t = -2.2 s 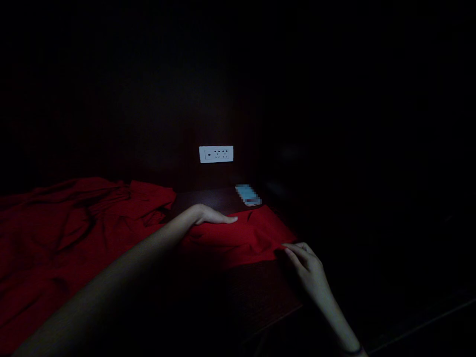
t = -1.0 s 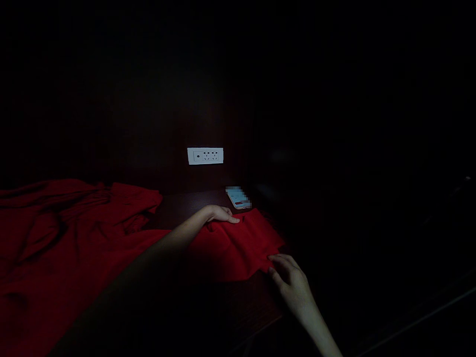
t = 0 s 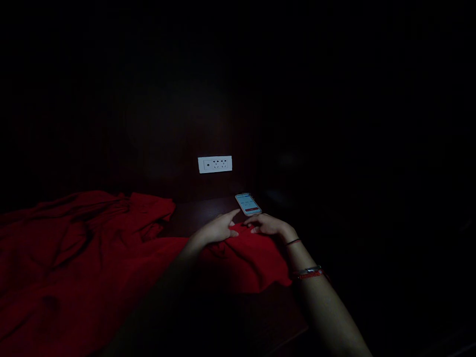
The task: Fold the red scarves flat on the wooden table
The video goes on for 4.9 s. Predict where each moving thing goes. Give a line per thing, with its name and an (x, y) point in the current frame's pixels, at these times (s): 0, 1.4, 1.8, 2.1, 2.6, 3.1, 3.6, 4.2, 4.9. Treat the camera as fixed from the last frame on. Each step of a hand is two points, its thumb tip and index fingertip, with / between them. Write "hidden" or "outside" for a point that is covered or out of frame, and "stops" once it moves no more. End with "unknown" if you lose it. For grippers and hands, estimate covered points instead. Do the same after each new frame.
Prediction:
red fringed scarf: (216, 264) (220, 269) (218, 267) (218, 268) (219, 270) (223, 271) (224, 269) (214, 260) (213, 261)
left hand: (239, 233)/(240, 209) (230, 245)/(247, 226) (232, 241)/(227, 246) (241, 249)/(239, 236) (239, 250)/(242, 234) (241, 235)/(240, 235) (245, 230)/(247, 233) (232, 231)/(228, 227) (232, 233)/(234, 230)
right hand: (253, 232)/(243, 227) (256, 228)/(249, 229) (261, 222)/(255, 224) (264, 223)/(258, 224) (260, 226)/(257, 227) (263, 217)/(261, 220) (249, 231)/(240, 224) (265, 216)/(262, 219) (244, 232)/(238, 225)

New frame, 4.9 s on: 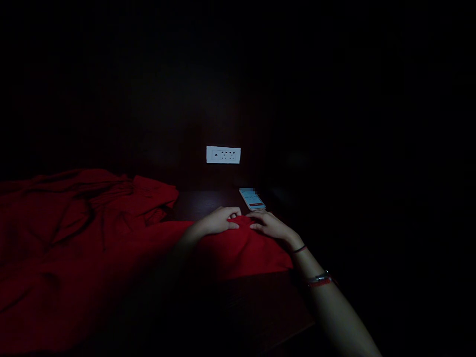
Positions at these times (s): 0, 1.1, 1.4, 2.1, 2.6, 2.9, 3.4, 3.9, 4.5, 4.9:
left hand: (239, 227)/(240, 224) (237, 225)/(235, 220) (231, 222)/(230, 222) (229, 225)/(230, 223) (235, 222)/(237, 216) (236, 226)/(236, 216) (238, 223)/(235, 227) (235, 228)/(237, 222) (237, 217)/(235, 223) (231, 229)/(233, 225)
right hand: (249, 227)/(244, 219) (260, 211)/(260, 215) (260, 212)/(258, 214) (255, 215)/(253, 218) (250, 215)/(248, 219) (249, 219)/(248, 214) (249, 215)/(249, 219) (248, 218)/(248, 221) (250, 216)/(248, 218) (253, 214)/(251, 217)

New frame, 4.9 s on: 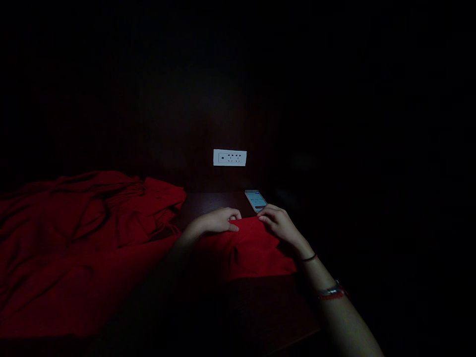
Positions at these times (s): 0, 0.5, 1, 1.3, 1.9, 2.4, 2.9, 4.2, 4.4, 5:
red fringed scarf: (220, 254) (219, 255) (219, 256) (218, 253) (218, 253) (219, 252) (217, 252) (223, 253) (229, 257) (209, 236)
left hand: (238, 230)/(240, 226) (233, 233)/(233, 228) (231, 232)/(234, 228) (234, 222)/(232, 226) (242, 221)/(243, 226) (237, 225)/(230, 222) (228, 221)/(226, 220) (236, 233)/(238, 219) (235, 249)/(237, 230) (220, 269)/(225, 264)
right hand: (259, 216)/(258, 219) (258, 220)/(256, 222) (254, 223)/(251, 225) (256, 219)/(254, 222) (258, 216)/(256, 220) (259, 216)/(257, 219) (263, 214)/(259, 216) (260, 212)/(258, 205) (268, 230)/(267, 219) (306, 239)/(299, 227)

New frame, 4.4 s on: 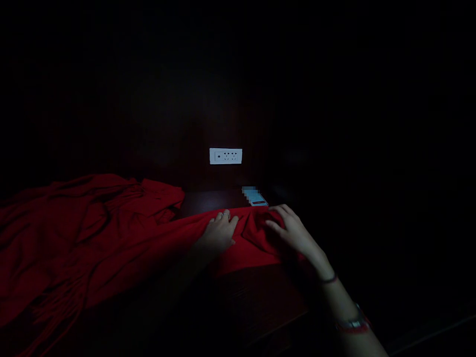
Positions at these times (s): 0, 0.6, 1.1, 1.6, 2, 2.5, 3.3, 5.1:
red fringed scarf: (231, 250) (210, 232) (213, 230) (212, 235) (212, 236) (208, 229) (206, 238) (210, 241)
left hand: (236, 243)/(236, 225) (222, 261)/(227, 257) (217, 257)/(224, 254) (219, 263)/(227, 261) (223, 281)/(232, 263) (230, 255)/(232, 235) (213, 271)/(222, 269) (188, 253)/(199, 233)
right hand: (266, 223)/(265, 213) (302, 229)/(295, 218) (298, 210)/(293, 202) (300, 214)/(293, 206) (305, 237)/(296, 228) (303, 235)/(297, 234) (277, 254)/(271, 250) (252, 236)/(245, 224)

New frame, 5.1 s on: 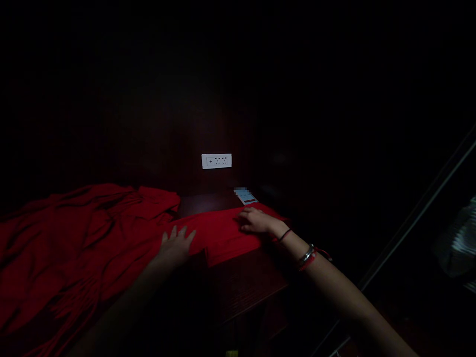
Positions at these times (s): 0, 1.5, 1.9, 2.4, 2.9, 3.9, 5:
red fringed scarf: (208, 236) (232, 232) (239, 235) (236, 226) (233, 232) (224, 240) (216, 235)
left hand: (190, 248)/(198, 231) (232, 194)/(237, 188) (216, 222)/(216, 218) (209, 221)/(207, 223) (197, 231)/(197, 231) (184, 239)/(186, 237) (185, 236)/(180, 225)
right hand: (245, 228)/(238, 219) (246, 209)/(244, 196) (266, 206)/(260, 199) (225, 258)/(223, 253) (228, 261)/(224, 261) (210, 292)/(199, 279) (191, 283)/(178, 274)

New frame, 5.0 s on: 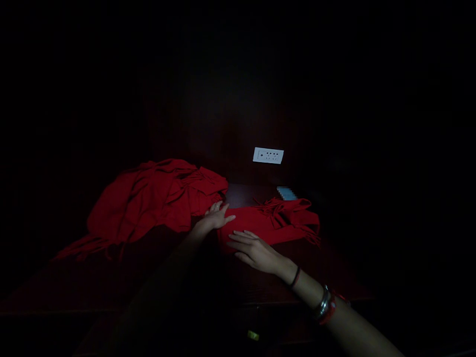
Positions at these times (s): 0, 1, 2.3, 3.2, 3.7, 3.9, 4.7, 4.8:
red fringed scarf: (260, 224) (263, 226) (239, 236) stops
left hand: (231, 217)/(227, 206) (216, 246)/(223, 230) (212, 220)/(215, 212) (216, 220)/(211, 222) (216, 217)/(212, 219) (215, 215)/(211, 218) (213, 216)/(221, 217) (217, 219)/(225, 214)
right hand: (238, 258)/(227, 246) (332, 202)/(338, 194) (263, 234)/(260, 223) (252, 218)/(251, 217) (254, 221)/(253, 218) stops

